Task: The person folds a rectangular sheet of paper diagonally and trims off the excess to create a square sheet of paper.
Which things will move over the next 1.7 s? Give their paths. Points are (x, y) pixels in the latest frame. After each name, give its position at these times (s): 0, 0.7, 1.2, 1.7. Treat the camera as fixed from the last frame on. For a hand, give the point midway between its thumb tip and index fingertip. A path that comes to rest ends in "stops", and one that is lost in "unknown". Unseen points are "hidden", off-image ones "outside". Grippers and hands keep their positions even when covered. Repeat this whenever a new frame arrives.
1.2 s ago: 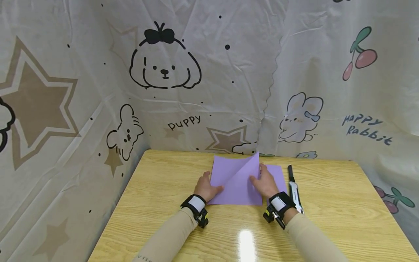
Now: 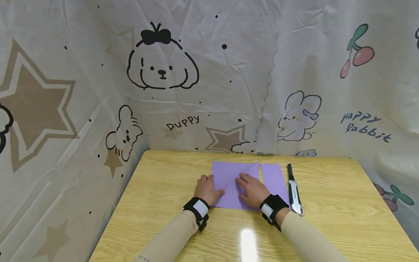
left hand: (215, 181) (230, 195) stops
right hand: (232, 185) (231, 187) (237, 178) (240, 173)

